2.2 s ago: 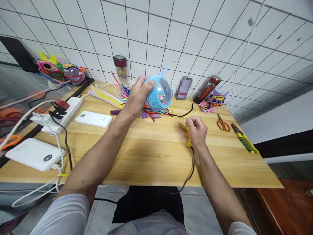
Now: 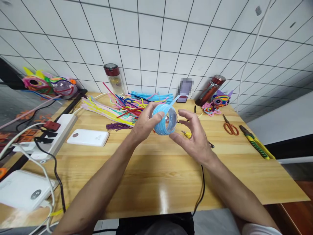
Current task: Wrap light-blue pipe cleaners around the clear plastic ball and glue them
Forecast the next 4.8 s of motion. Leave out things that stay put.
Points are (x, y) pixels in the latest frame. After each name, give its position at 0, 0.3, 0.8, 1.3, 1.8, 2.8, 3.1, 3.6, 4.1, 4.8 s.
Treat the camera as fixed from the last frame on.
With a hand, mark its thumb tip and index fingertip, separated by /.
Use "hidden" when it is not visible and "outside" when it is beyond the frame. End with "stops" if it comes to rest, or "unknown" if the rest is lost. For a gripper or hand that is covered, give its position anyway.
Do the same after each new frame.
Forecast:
clear plastic ball wrapped in light-blue pipe cleaners: (164, 119) (167, 120) (169, 120) (169, 120) (169, 121) (169, 121) (169, 121) (173, 127) (159, 154) (152, 158)
left hand: (165, 111)/(163, 109) (169, 115)/(166, 107) (170, 116)/(167, 107) (170, 117)/(167, 108) (172, 119)/(168, 108) (171, 121)/(167, 108) (172, 122)/(167, 109) (174, 126)/(170, 112) (163, 158)/(160, 136) (153, 162)/(152, 142)
right hand: (168, 133)/(177, 113) (164, 134)/(175, 109) (165, 133)/(176, 110) (166, 133)/(176, 110) (167, 133)/(176, 110) (168, 133)/(176, 111) (168, 134)/(176, 111) (169, 140)/(180, 116) (170, 151)/(167, 140) (160, 155)/(156, 151)

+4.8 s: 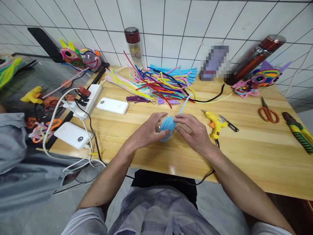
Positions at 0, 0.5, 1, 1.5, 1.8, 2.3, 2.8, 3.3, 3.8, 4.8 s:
clear plastic ball wrapped in light-blue pipe cleaners: (167, 129) (168, 129) (168, 127) (168, 128) (168, 127) (166, 126) (169, 127) (170, 129) (170, 129) (167, 122)
left hand: (168, 131)/(168, 115) (169, 130)/(171, 116) (169, 135)/(169, 118) (168, 132)/(168, 117) (170, 135)/(168, 117) (159, 122)/(163, 113) (160, 124)/(166, 114) (161, 129)/(168, 114) (162, 128)/(168, 114) (174, 136)/(166, 108)
right hand: (176, 127)/(172, 122) (176, 127)/(174, 123) (176, 128)/(175, 121) (173, 131)/(173, 120) (174, 130)/(173, 120) (165, 144)/(172, 114) (164, 144)/(175, 115) (164, 144)/(176, 114) (165, 144)/(175, 115) (169, 135)/(173, 113)

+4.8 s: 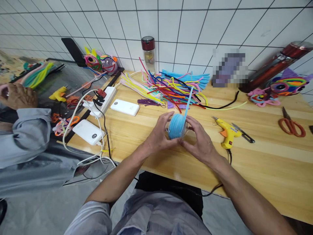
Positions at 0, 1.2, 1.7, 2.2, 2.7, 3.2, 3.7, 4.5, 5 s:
left hand: (183, 141)/(176, 113) (179, 139)/(177, 118) (182, 136)/(179, 118) (182, 142)/(179, 120) (177, 135)/(178, 118) (180, 126)/(185, 112) (179, 125)/(185, 109) (182, 127)/(184, 111) (181, 128)/(183, 110)
right hand: (178, 140)/(184, 118) (185, 130)/(183, 119) (183, 125)/(186, 124) (181, 126)/(185, 125) (184, 121)/(183, 114) (189, 118)/(182, 108) (186, 118)/(180, 113) (185, 119)/(182, 119) (183, 120)/(183, 119)

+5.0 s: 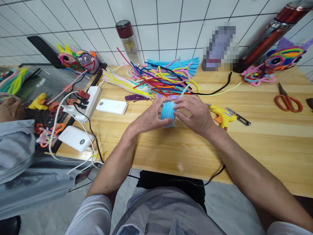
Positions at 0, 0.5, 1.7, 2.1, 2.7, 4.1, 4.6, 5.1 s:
clear plastic ball wrapped in light-blue pipe cleaners: (168, 114) (168, 113) (167, 113) (165, 111) (159, 106) stops
yellow hot glue gun: (224, 116) (224, 116) (223, 117) (227, 106) (200, 100) (188, 110) stops
left hand: (172, 121)/(173, 101) (171, 121)/(173, 101) (173, 116)/(170, 102) (168, 114)/(166, 101) (163, 105)/(162, 92) (159, 110)/(163, 95) (162, 113)/(163, 95) (158, 114)/(162, 94)
right hand: (173, 112)/(173, 111) (174, 112)/(173, 111) (213, 123)/(228, 130) (224, 117)/(225, 115) (196, 109)/(192, 109) (187, 116)/(182, 118) (186, 116)/(182, 118) (189, 115)/(183, 117)

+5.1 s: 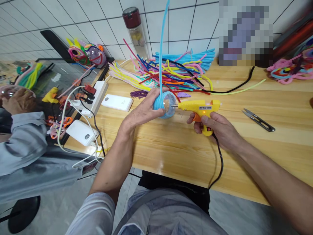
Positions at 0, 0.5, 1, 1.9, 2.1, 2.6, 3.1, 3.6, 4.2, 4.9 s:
clear plastic ball wrapped in light-blue pipe cleaners: (165, 104) (169, 107) (176, 107) (180, 111) (180, 113) (172, 110) (169, 112) stops
yellow hot glue gun: (202, 110) (210, 108) (214, 106) (220, 103) (221, 102) (219, 104) (211, 111) (210, 110) (208, 111) (205, 111)
left hand: (163, 112)/(169, 90) (163, 109)/(172, 93) (171, 105)/(179, 91) (178, 109)/(183, 94) (177, 106)/(183, 95) (172, 99)/(175, 97) (170, 100)/(174, 96) (170, 101)/(179, 98) (167, 103)/(179, 96) (169, 99)/(175, 98)
right hand: (199, 116)/(192, 118) (206, 116)/(198, 119) (208, 115)/(201, 117) (217, 109)/(206, 110) (219, 109)/(207, 111) (217, 110)/(205, 110) (208, 118)/(196, 121) (207, 118)/(195, 120) (205, 119)/(194, 121) (202, 118)/(192, 120)

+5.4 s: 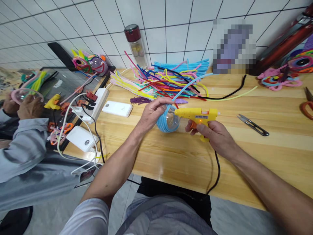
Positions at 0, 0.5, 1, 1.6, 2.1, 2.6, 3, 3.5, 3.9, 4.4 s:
yellow hot glue gun: (199, 117) (199, 116) (199, 116) (199, 116) (199, 116) (200, 116) (200, 116) (200, 116) (201, 115) (208, 117)
right hand: (196, 123)/(188, 126) (194, 123)/(188, 125) (195, 123)/(189, 127) (196, 122)/(192, 130) (196, 122)/(194, 132) (195, 122)/(196, 133) (195, 122)/(197, 134) (196, 122)/(197, 134) (197, 121)/(198, 132) (205, 121)/(198, 126)

